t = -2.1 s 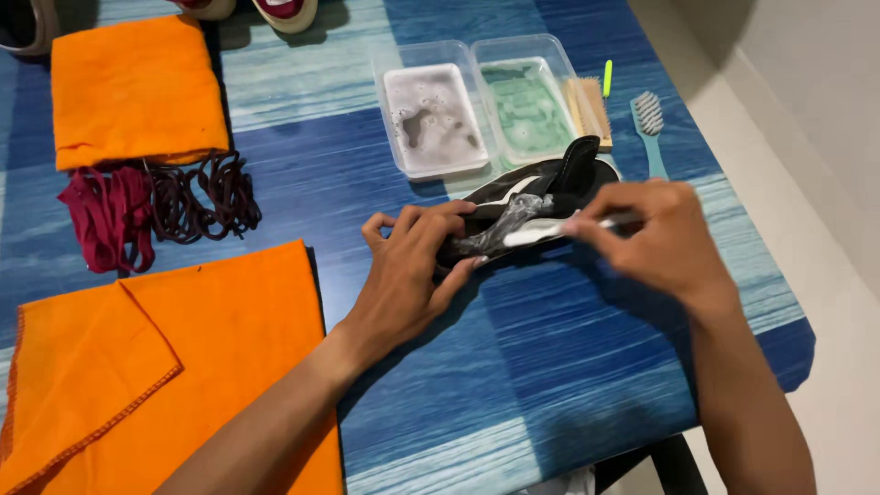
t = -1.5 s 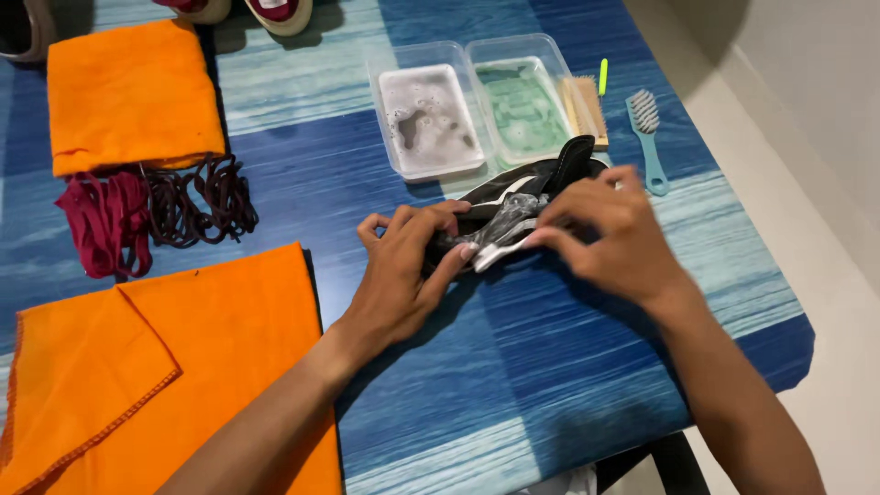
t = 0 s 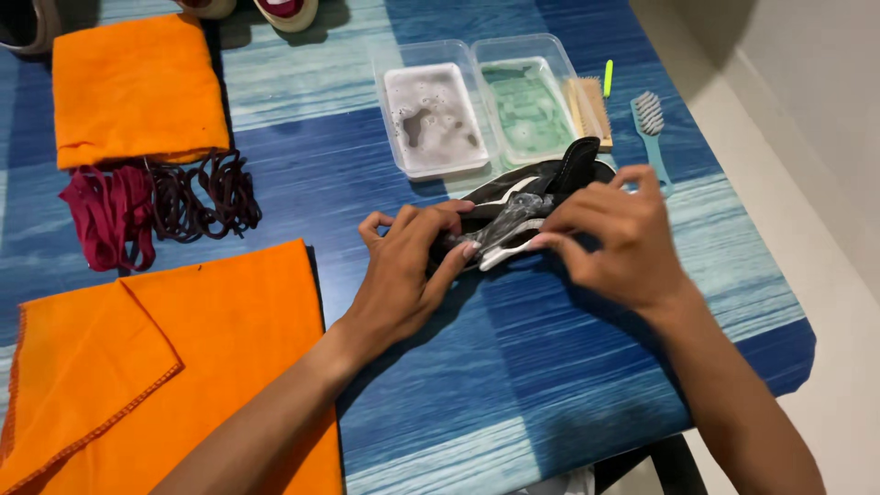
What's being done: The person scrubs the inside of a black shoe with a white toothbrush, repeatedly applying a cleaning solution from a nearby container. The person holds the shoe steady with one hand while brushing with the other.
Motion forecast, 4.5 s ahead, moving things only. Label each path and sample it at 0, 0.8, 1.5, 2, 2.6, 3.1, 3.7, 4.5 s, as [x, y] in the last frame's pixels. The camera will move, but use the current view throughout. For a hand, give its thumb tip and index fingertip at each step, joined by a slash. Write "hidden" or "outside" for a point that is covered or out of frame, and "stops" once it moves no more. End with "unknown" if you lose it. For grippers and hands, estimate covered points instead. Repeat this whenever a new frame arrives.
white toothbrush: [533, 243] [552, 233] [548, 240] [568, 230] [554, 233] [535, 241] [542, 232] [542, 228]
right hand: [528, 235]/[551, 239] [547, 228]/[564, 227] [548, 238]/[559, 235] [563, 241]/[573, 239] [546, 241]/[557, 240] [540, 238]/[556, 232] [539, 232]/[561, 225] [542, 232]/[562, 226]

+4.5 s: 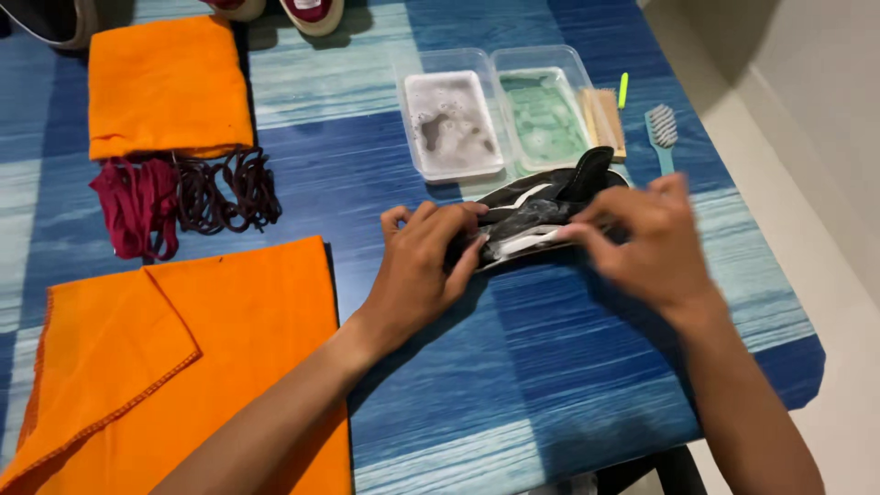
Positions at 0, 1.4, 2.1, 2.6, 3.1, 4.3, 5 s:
white toothbrush: [555, 234] [561, 227] [558, 230] [565, 225] [548, 239] [578, 222] [580, 220]
right hand: [556, 237]/[575, 233] [553, 221]/[572, 224] [556, 221]/[572, 223] [562, 227]/[585, 228] [550, 232]/[572, 235] [567, 212]/[589, 213] [570, 212]/[592, 217]

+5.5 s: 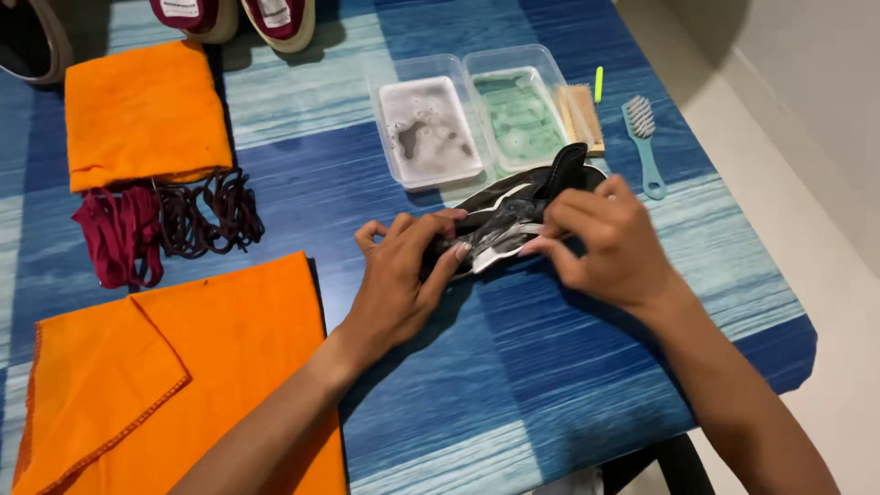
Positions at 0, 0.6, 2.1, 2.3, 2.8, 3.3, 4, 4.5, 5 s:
white toothbrush: [529, 247] [534, 241] [545, 228] [561, 219] [535, 240] [564, 214] [558, 214] [540, 223] [558, 213]
right hand: [525, 240]/[555, 241] [533, 234]/[562, 233] [548, 208]/[566, 210] [549, 211]/[573, 211] [537, 222]/[562, 226] [552, 211]/[580, 207] [553, 205]/[577, 205] [537, 223]/[561, 226] [561, 212]/[586, 217]

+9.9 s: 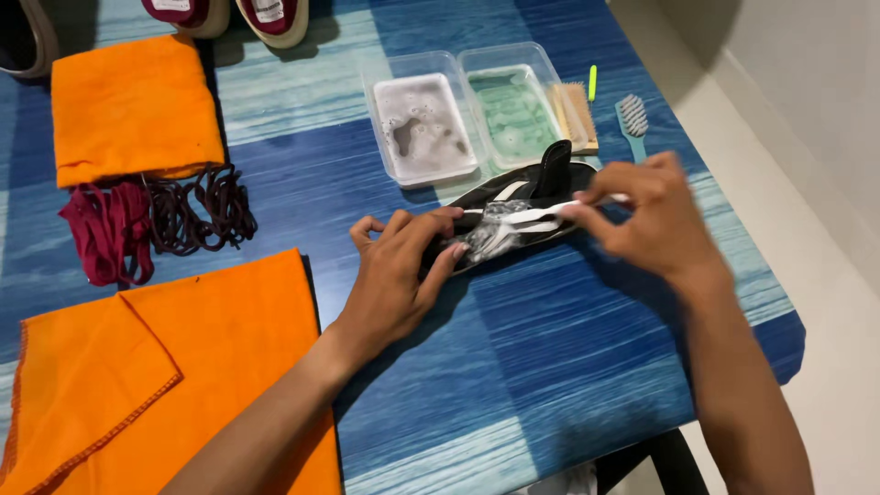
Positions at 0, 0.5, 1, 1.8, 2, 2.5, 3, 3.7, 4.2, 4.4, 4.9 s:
black shoe with white stripe: [509, 210] [509, 211] [511, 210] [510, 209] [507, 209] [508, 209] [508, 209] [508, 210] [508, 208] [507, 209] [470, 215]
white toothbrush: [564, 208] [542, 231] [561, 217] [553, 225] [553, 224] [540, 235] [563, 225] [553, 226] [553, 222] [536, 230] [519, 237]
left hand: [463, 247]/[452, 242] [459, 248]/[451, 244] [458, 247]/[457, 236] [460, 241]/[448, 238] [452, 236]/[441, 234] [453, 234]/[442, 234] [448, 237]/[440, 238] [450, 238]/[441, 241] [455, 236]/[440, 236] [456, 238]/[441, 238] [406, 230]/[391, 242]
right hand: [560, 219]/[580, 217] [544, 233]/[565, 229] [554, 227]/[571, 222] [552, 222]/[574, 219] [543, 232]/[571, 230] [543, 231]/[569, 234] [569, 217]/[580, 221] [560, 221]/[573, 218] [545, 227]/[572, 225] [541, 226]/[565, 225] [525, 235]/[549, 234]

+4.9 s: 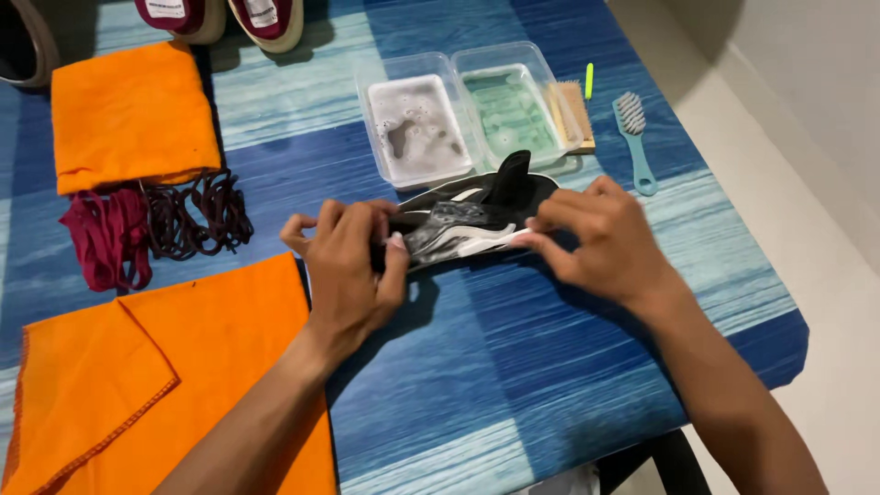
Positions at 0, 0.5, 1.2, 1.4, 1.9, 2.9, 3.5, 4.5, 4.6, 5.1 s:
white toothbrush: [514, 238] [540, 220] [517, 230] [531, 225] [509, 238] [498, 238] [490, 246] [499, 242] [496, 240] [512, 230]
left hand: [399, 232]/[384, 244] [427, 241]/[410, 241] [430, 240]/[417, 240] [429, 238]/[415, 241] [430, 237]/[418, 241] [426, 238]/[419, 242] [427, 237]/[418, 241] [425, 236]/[417, 243] stops
right hand: [520, 235]/[544, 234] [535, 223]/[560, 222] [522, 230]/[539, 230] [527, 228]/[547, 226] [512, 229]/[535, 231] [501, 230]/[525, 234] [497, 237]/[520, 245] [503, 234]/[527, 239] [497, 238]/[519, 240] [511, 226]/[534, 230]

